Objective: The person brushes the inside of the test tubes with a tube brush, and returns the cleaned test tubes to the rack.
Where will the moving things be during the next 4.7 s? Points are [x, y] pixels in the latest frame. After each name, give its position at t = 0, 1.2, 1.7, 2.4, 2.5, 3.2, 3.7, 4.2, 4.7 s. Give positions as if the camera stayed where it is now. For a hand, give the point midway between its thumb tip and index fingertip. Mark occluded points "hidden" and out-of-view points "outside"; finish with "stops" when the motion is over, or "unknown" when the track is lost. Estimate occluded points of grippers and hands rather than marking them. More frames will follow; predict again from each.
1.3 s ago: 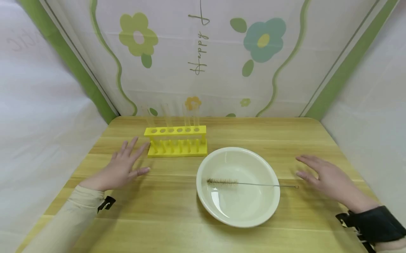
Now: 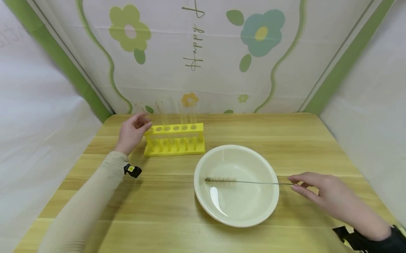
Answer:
wire test tube brush: [251, 182] [254, 184] [253, 184] [262, 171] [262, 172] [256, 174] [249, 170] [240, 171] [239, 170]
clear glass test tube: [147, 126] [129, 107] [137, 127] [166, 156] [166, 156] [171, 154] [172, 152] [178, 153] [183, 154]
left hand: [148, 118] [130, 101] [150, 126] [172, 153] [172, 153] [177, 151] [177, 149] [182, 151] [191, 152]
right hand: [294, 187] [292, 184] [297, 190] [312, 191] [312, 192] [306, 193] [291, 183] [285, 182] [290, 182]

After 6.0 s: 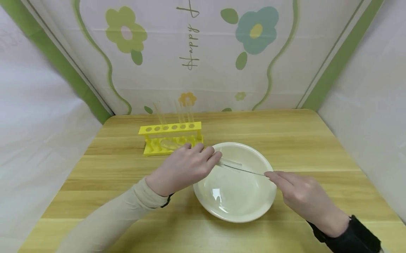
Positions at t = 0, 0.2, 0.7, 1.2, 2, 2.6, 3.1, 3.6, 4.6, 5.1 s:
wire test tube brush: [226, 165] [224, 166] [219, 163] [217, 162] [216, 164] [219, 163] [222, 163] [225, 165] [232, 167] [235, 168]
clear glass test tube: [200, 155] [204, 156] [214, 160] [212, 160] [209, 161] [208, 159] [203, 157] [200, 156] [197, 155] [196, 154]
left hand: [212, 156] [211, 157] [217, 163] [217, 161] [216, 159] [214, 157] [209, 156] [207, 155] stops
right hand: [278, 177] [275, 177] [268, 172] [269, 171] [257, 179] [261, 181] [265, 183] [267, 185] [274, 187] [278, 188]

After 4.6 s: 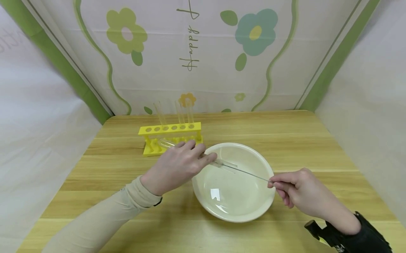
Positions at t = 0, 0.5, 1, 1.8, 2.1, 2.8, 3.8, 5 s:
wire test tube brush: [232, 167] [234, 168] [237, 169] [240, 170] [242, 171] [245, 173] [220, 169] [211, 162]
clear glass test tube: [197, 155] [196, 155] [196, 154] [193, 153] [189, 152] [189, 155] [207, 163] [207, 160]
left hand: [205, 155] [204, 155] [206, 156] [201, 153] [199, 153] [197, 156] [216, 161] [213, 159]
right hand: [273, 187] [277, 188] [280, 189] [283, 191] [284, 191] [286, 191] [267, 183] [262, 176]

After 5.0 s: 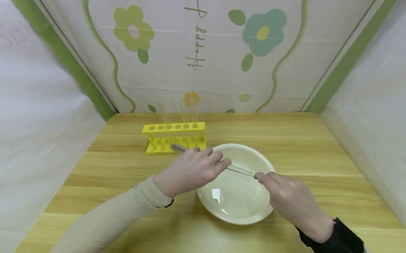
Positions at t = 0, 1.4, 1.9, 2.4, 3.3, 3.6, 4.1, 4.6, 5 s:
wire test tube brush: [216, 163] [226, 164] [231, 164] [237, 166] [245, 170] [247, 171] [249, 173] [251, 174] [251, 175]
clear glass test tube: [211, 161] [204, 154] [202, 152] [201, 150] [200, 149] [199, 149] [198, 149] [198, 149] [197, 154]
left hand: [218, 159] [210, 152] [213, 153] [208, 149] [207, 148] [207, 149] [204, 148] [204, 149] [204, 152]
right hand: [268, 179] [268, 190] [274, 191] [279, 192] [289, 196] [291, 197] [293, 198] [295, 199] [295, 196]

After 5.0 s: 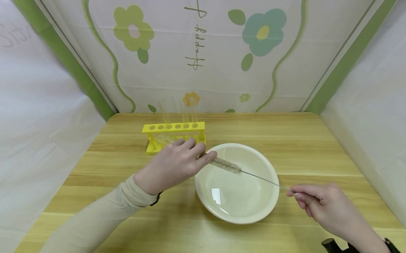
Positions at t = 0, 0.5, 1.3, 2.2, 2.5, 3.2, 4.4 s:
wire test tube brush: [251, 175] [250, 176] [245, 175] [240, 173] [237, 172] [215, 166] [219, 164]
clear glass test tube: [197, 154] [194, 155] [192, 154] [192, 153] [193, 153] [211, 162] [206, 160]
left hand: [204, 152] [204, 152] [202, 154] [202, 155] [202, 155] [214, 164] [212, 159]
right hand: [294, 195] [300, 196] [301, 189] [295, 186] [289, 185] [266, 182] [261, 181]

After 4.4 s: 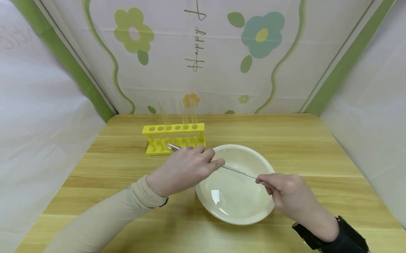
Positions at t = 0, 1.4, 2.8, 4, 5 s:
wire test tube brush: [218, 164] [237, 173] [246, 177] [274, 179] [270, 180]
clear glass test tube: [206, 161] [191, 154] [186, 152] [192, 154] [194, 151]
left hand: [211, 160] [200, 157] [192, 153] [198, 159] [198, 151]
right hand: [260, 181] [283, 193] [292, 198] [324, 198] [318, 196]

